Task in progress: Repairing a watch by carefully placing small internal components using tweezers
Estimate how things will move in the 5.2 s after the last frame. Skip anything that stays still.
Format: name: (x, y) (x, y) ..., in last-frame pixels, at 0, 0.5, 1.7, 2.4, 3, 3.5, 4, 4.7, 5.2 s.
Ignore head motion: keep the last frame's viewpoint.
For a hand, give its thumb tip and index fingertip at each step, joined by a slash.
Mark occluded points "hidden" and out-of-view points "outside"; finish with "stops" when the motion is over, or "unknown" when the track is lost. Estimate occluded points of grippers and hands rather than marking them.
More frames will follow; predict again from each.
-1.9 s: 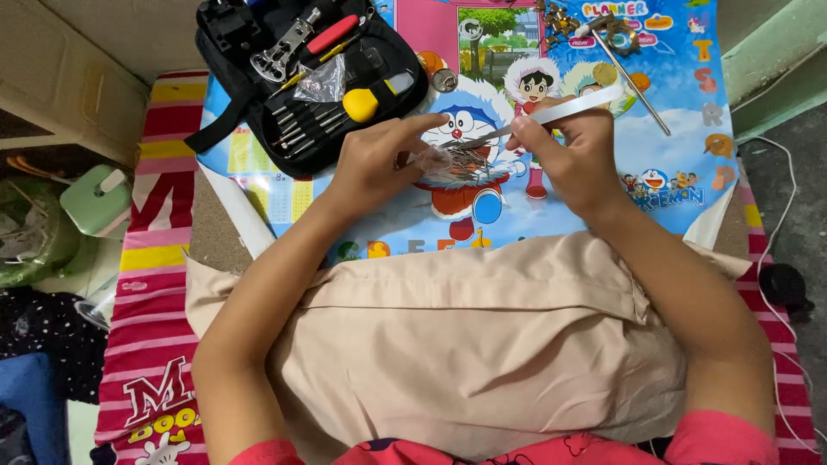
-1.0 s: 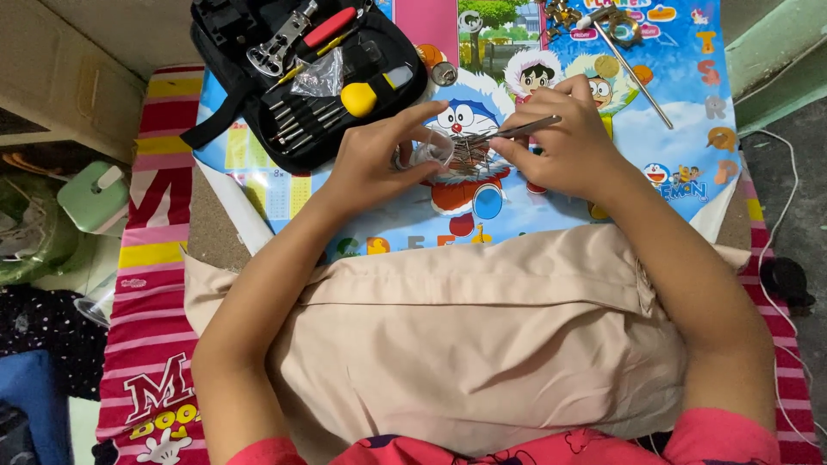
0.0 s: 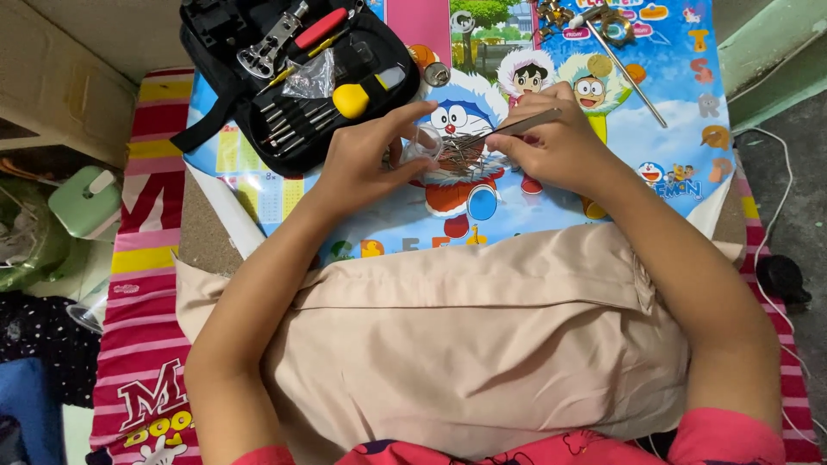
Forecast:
metal tweezers: (513, 128) (528, 118) (529, 126) (524, 108) (508, 132) (522, 117) (539, 109) (534, 110) (529, 100)
right hand: (489, 142)/(500, 149) (497, 124)/(509, 141) (501, 140)/(519, 141) (493, 127)/(503, 139) (484, 138)/(494, 148) (493, 131)/(497, 149) (512, 112)/(508, 136) (498, 115)/(497, 130) (512, 108)/(508, 117)

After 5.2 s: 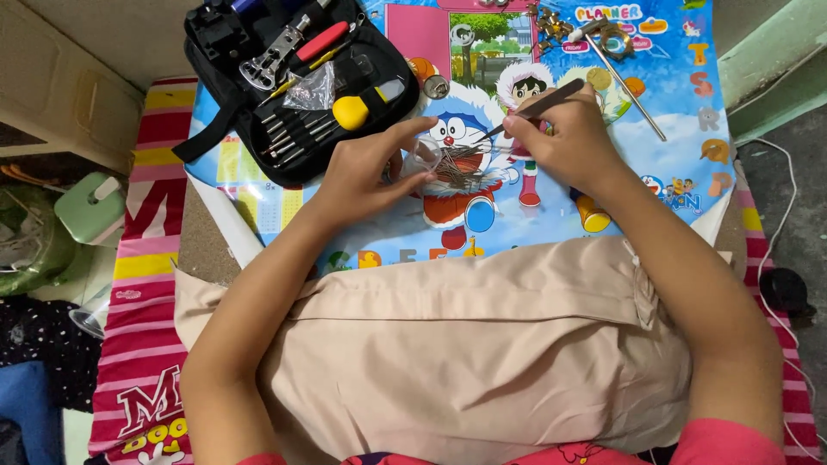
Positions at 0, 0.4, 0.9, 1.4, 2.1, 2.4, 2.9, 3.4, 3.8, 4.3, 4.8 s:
metal tweezers: (529, 112) (526, 117) (523, 128) (534, 126) (541, 154) (534, 150) (519, 150) (577, 142) (523, 153) (538, 133) (533, 140)
right hand: (511, 121)/(508, 129) (506, 130)/(503, 135) (499, 143)/(504, 152) (514, 141)/(522, 158) (521, 174)/(527, 178) (516, 169)/(529, 185) (503, 175)/(524, 186) (541, 134)/(542, 161) (495, 149)/(502, 164) (512, 144)/(526, 134) (509, 157)/(517, 152)

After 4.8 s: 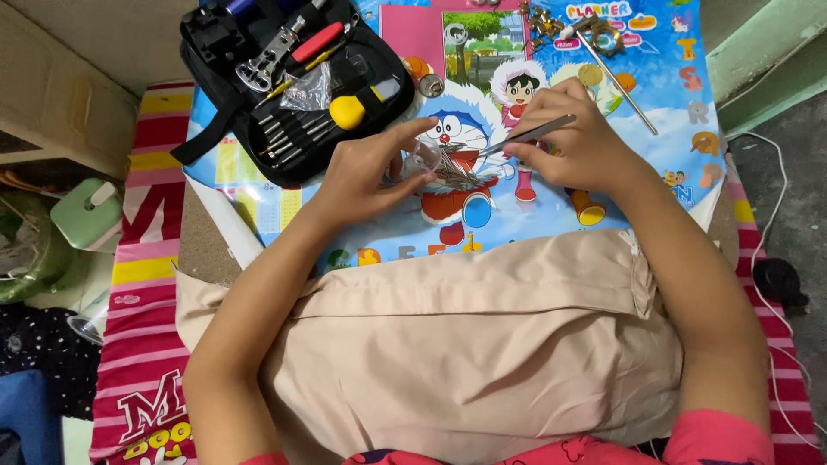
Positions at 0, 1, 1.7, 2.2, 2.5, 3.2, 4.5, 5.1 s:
metal tweezers: (526, 136) (519, 148) (508, 128) (501, 132) (506, 130) (512, 132) (498, 134) (523, 127)
left hand: (431, 174)/(432, 124) (429, 176)/(439, 124) (411, 156)/(427, 112) (418, 161)/(429, 115) (419, 164)/(428, 117) (422, 168)/(433, 118) (415, 157)/(428, 126) (415, 161)/(432, 132)
right hand: (503, 152)/(510, 147) (483, 152)/(500, 177) (483, 131)/(492, 140) (486, 134)/(492, 140) (486, 131)/(491, 142) (487, 137)/(499, 168) (483, 136)/(488, 141) (503, 126)/(501, 130)

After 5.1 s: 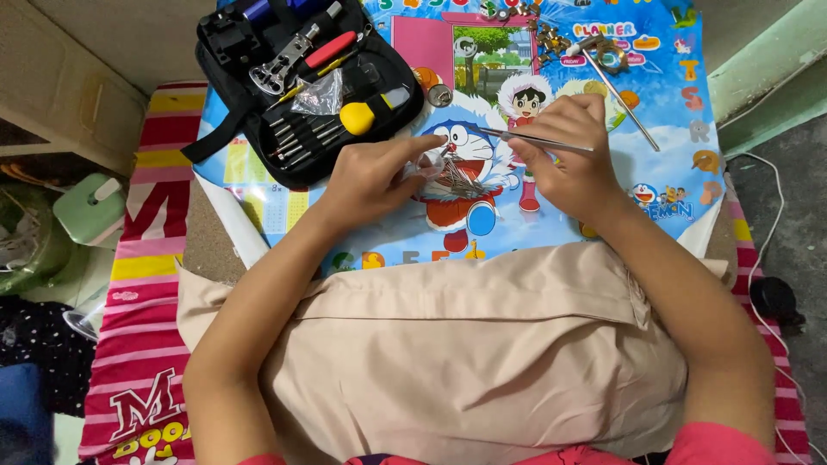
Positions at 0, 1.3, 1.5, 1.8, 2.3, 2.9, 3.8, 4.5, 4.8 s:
metal tweezers: (531, 139) (519, 157) (512, 153) (507, 148) (500, 149) (501, 147) (544, 140) (525, 157) (515, 142)
left hand: (423, 168)/(442, 141) (426, 175)/(439, 129) (425, 176)/(439, 130) (424, 179)/(441, 132) (422, 176)/(440, 132) (425, 175)/(441, 133) (425, 177)/(442, 129) (422, 174)/(429, 113) (420, 168)/(428, 111)
right hand: (511, 138)/(509, 142) (497, 161)/(493, 159) (489, 155)/(489, 157) (488, 151)/(496, 153) (486, 151)/(494, 156) (486, 148)/(490, 154) (517, 136)/(518, 156) (493, 157)/(506, 178) (497, 143)/(511, 160)

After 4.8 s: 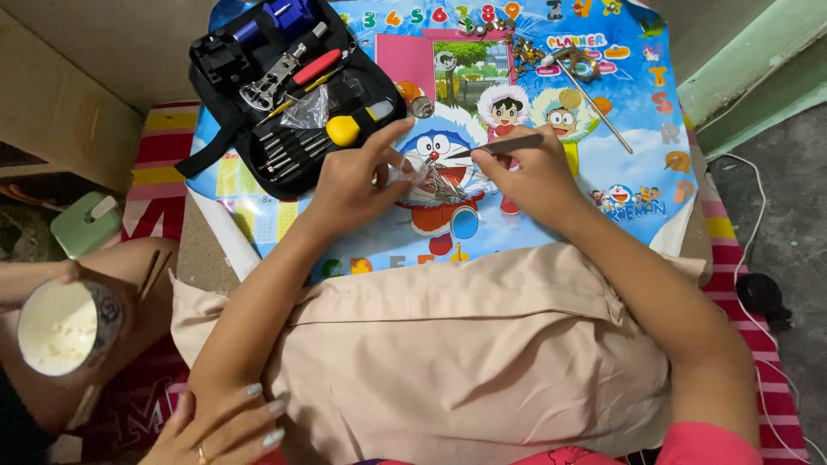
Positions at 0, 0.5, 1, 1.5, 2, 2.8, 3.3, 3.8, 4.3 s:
metal tweezers: (494, 149) (490, 153) (501, 153) (495, 165) (493, 160) (483, 165) (488, 160) (483, 164) (492, 163)
right hand: (477, 150)/(491, 165) (475, 158)/(481, 158) (478, 155)/(482, 162) (471, 165)/(469, 168) (470, 161)/(474, 170) (470, 166)/(475, 174) (473, 161)/(478, 171) (474, 163)/(479, 175) (474, 161)/(473, 165)

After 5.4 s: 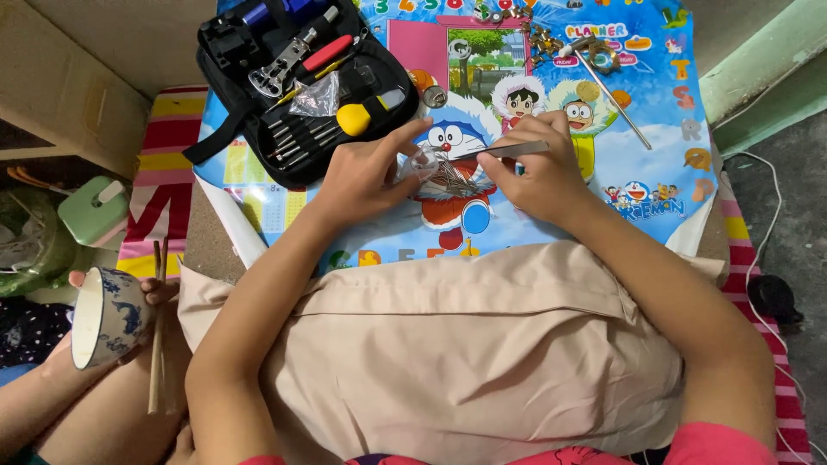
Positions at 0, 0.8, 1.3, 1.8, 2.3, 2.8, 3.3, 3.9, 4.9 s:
metal tweezers: (500, 151) (492, 156) (488, 158) (494, 154) (516, 158) (494, 174) (478, 178) (477, 172) (517, 144)
right hand: (481, 153)/(493, 168) (474, 154)/(484, 165) (474, 158)/(482, 168) (478, 153)/(483, 164) (489, 152)/(488, 158) (469, 170)/(470, 168) (457, 174)/(459, 178) (448, 176)/(463, 187) (498, 144)/(521, 168)

